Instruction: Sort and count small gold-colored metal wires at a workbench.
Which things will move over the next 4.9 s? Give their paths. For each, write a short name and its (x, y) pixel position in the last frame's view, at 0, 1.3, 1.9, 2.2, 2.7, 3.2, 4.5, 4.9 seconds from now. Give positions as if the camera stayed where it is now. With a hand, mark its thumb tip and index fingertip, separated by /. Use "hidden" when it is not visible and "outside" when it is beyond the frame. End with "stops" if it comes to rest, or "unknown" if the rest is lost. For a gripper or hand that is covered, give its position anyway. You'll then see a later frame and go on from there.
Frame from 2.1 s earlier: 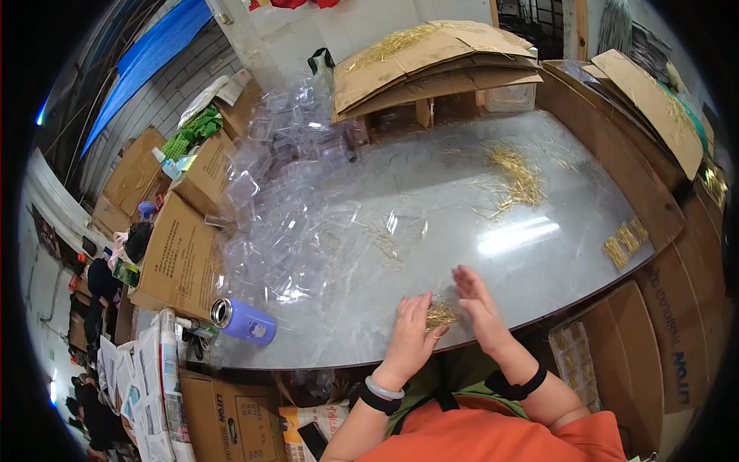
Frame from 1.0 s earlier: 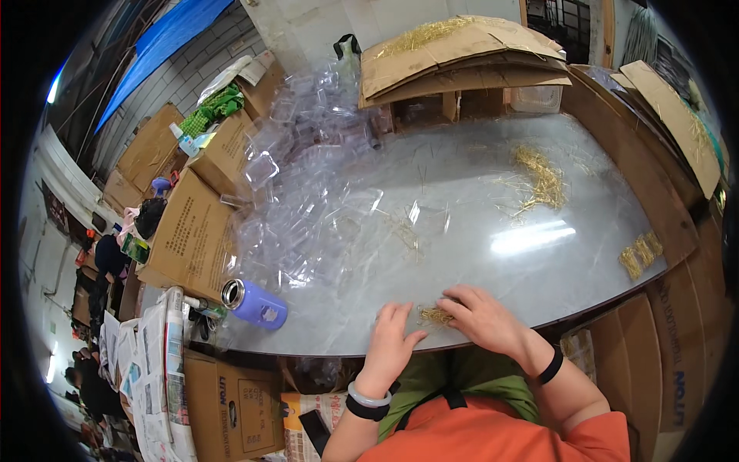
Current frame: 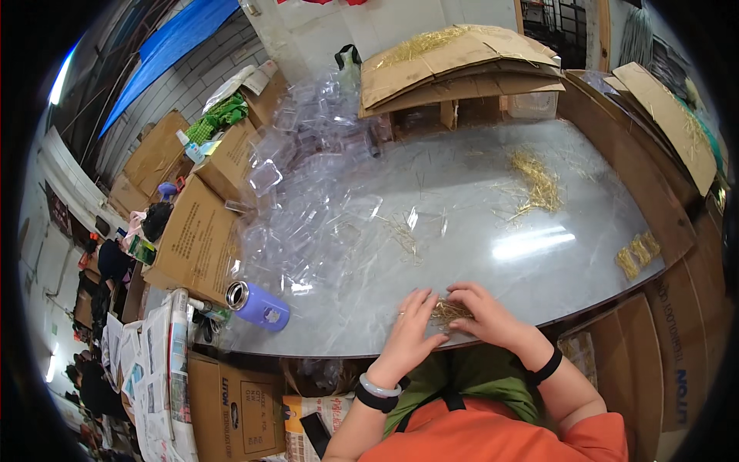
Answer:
bunch of gold wires: (448, 312) (451, 315) (450, 310) (453, 302) (456, 302) (456, 297) (465, 308) (450, 317)
clear plastic tray: hidden hidden hidden hidden hidden hidden (328, 301) (452, 377)
left hand: (441, 331)/(435, 292) (456, 326)/(443, 288) (436, 329)/(419, 288) (447, 316)/(442, 293) (458, 308)/(444, 287) (441, 297)/(429, 278) (321, 299)/(323, 303) (423, 374)/(427, 377)
right hand: (452, 326)/(449, 300) (462, 323)/(453, 298) (467, 314)/(463, 285) (459, 320)/(453, 291) (464, 304)/(460, 289) (468, 299)/(458, 287) (468, 320)/(468, 291) (463, 322)/(454, 302)

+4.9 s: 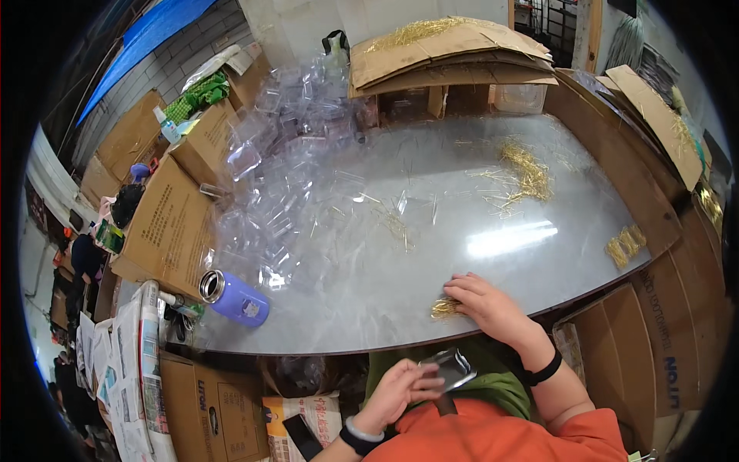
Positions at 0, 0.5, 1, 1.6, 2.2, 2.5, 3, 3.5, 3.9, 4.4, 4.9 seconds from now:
bunch of gold wires: (446, 307) (429, 363) (423, 303) (437, 304) (437, 309) (437, 308) (433, 305) (430, 305) (436, 306) (433, 308) (433, 312)
clear plastic tray: (448, 371) (430, 369) (421, 301) (439, 304) (438, 310) (438, 309) (435, 309) (433, 306) (439, 309) (434, 309) (434, 314)
left hand: (417, 368)/(422, 372) (416, 361)/(421, 361) (402, 293)/(396, 284) (437, 321)/(423, 290) (442, 323)/(426, 294) (441, 322)/(425, 291) (441, 319)/(421, 296) (440, 317)/(420, 293) (445, 316)/(427, 290) (441, 314)/(426, 290) (444, 331)/(424, 302)
right hand: (459, 312)/(450, 291) (453, 361)/(436, 348) (437, 309)/(429, 290) (452, 313)/(452, 278) (458, 305)/(458, 294) (456, 312)/(456, 289) (458, 303)/(456, 291) (452, 295)/(451, 291) (459, 310)/(453, 298) (454, 291)/(448, 284) (450, 296)/(447, 282)

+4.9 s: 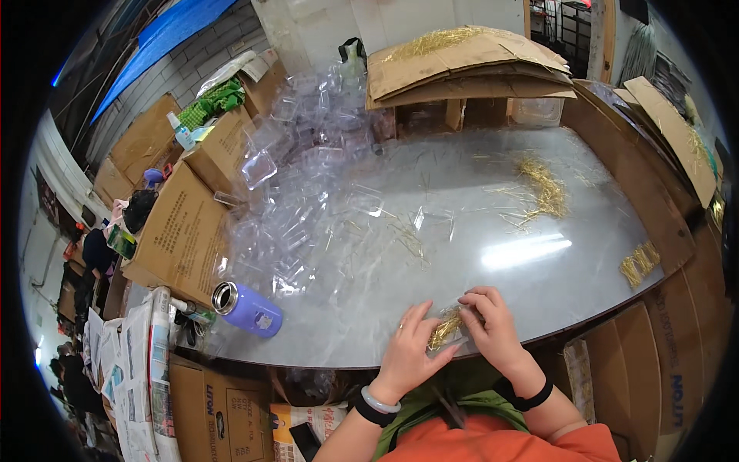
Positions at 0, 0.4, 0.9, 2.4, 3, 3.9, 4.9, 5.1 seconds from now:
right hand: (464, 314)/(461, 299) (464, 334)/(460, 324) (469, 319)/(463, 304) (463, 298)/(462, 291) (474, 296)/(470, 291) (461, 299)/(459, 283) (457, 330)/(457, 311) (455, 342)/(453, 316)

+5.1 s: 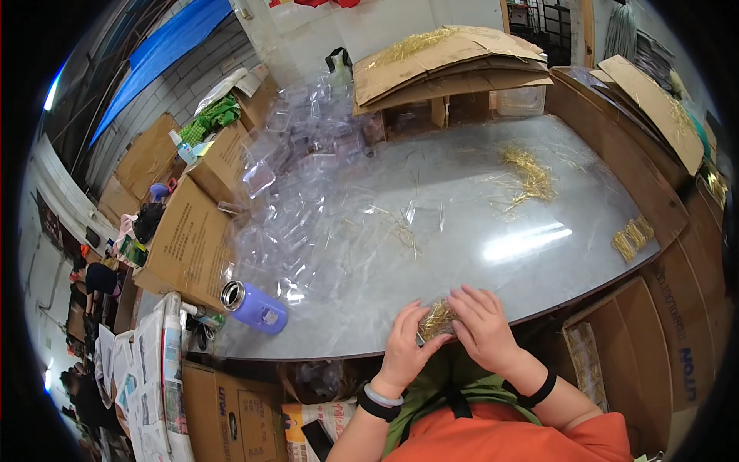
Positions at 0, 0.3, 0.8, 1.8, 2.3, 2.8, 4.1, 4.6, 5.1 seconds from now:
bunch of gold wires: (435, 320) (438, 323) (426, 317) (439, 308) (383, 302) (380, 294) (380, 298) (370, 298) (354, 288)
clear plastic tray: (436, 321) (438, 324) (424, 314) (438, 309) (382, 302) (379, 294) (379, 298) (370, 298) (354, 288)
clear plastic tray: (426, 217) (426, 217) (426, 217) (428, 213) (470, 251) (471, 254) (507, 250) (525, 241) (525, 241)
small bunch of gold wires: (404, 236) (404, 236) (404, 236) (404, 236) (404, 236) (404, 236) (404, 236) (414, 258) (411, 276)
left hand: (446, 335)/(426, 310) (436, 335)/(430, 316) (404, 319)/(401, 293) (436, 332)/(434, 306) (384, 325)/(376, 300) (401, 337)/(380, 307) (394, 327)/(382, 303) (370, 323)/(362, 301) (414, 339)/(404, 323)
right hand: (452, 326)/(448, 301) (443, 336)/(443, 294) (436, 329)/(433, 292) (446, 230)/(444, 225) (492, 267)/(491, 258) (453, 148)/(464, 141) (501, 287)/(487, 259) (434, 289)/(450, 245) (450, 249)/(450, 232)

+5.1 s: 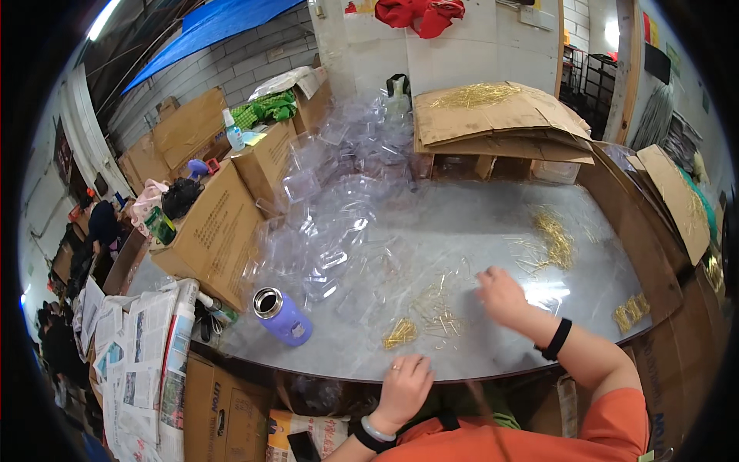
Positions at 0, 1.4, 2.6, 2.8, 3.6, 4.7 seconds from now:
small bunch of gold wires: (440, 316) (464, 349) (481, 346) (473, 346) (452, 344) (470, 352)
left hand: (430, 374)/(425, 358) (449, 367)/(450, 330) (464, 362)/(468, 331) (462, 363)/(462, 332) (444, 360)/(440, 332) (449, 368)/(449, 339)
right hand: (474, 298)/(478, 282) (468, 367)/(479, 320) (482, 363)/(484, 329) (471, 365)/(473, 326) (457, 363)/(455, 337) (471, 368)/(467, 340)

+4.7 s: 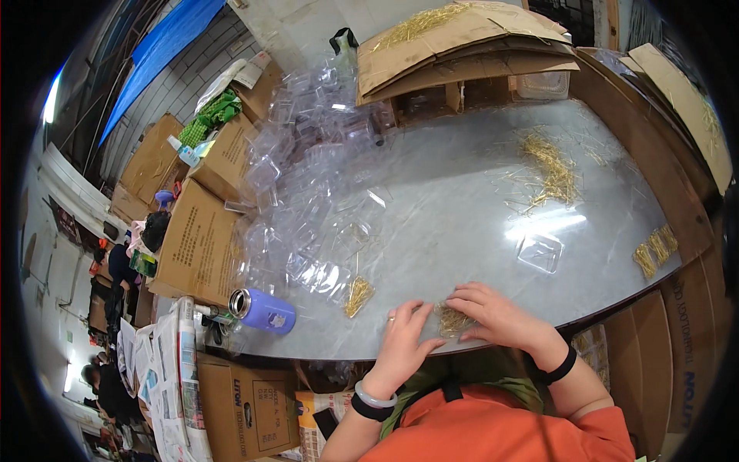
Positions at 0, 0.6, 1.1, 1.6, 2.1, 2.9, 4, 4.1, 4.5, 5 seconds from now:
small bunch of gold wires: (451, 320) (456, 315) (475, 307) (461, 315) (452, 316) (474, 316) (444, 323) (445, 323) (446, 318) (449, 318)
left hand: (439, 337)/(433, 304) (457, 335)/(447, 305) (469, 324)/(467, 293) (459, 329)/(455, 298) (459, 326)/(441, 298) (463, 326)/(461, 311) (446, 336)/(432, 312) (443, 337)/(428, 314) (439, 327)/(430, 315) (348, 302)/(352, 310)
right hand: (462, 335)/(451, 305) (464, 327)/(458, 293) (489, 321)/(480, 281) (476, 327)/(468, 302) (481, 326)/(467, 313) (499, 325)/(496, 305) (471, 330)/(458, 310) stops

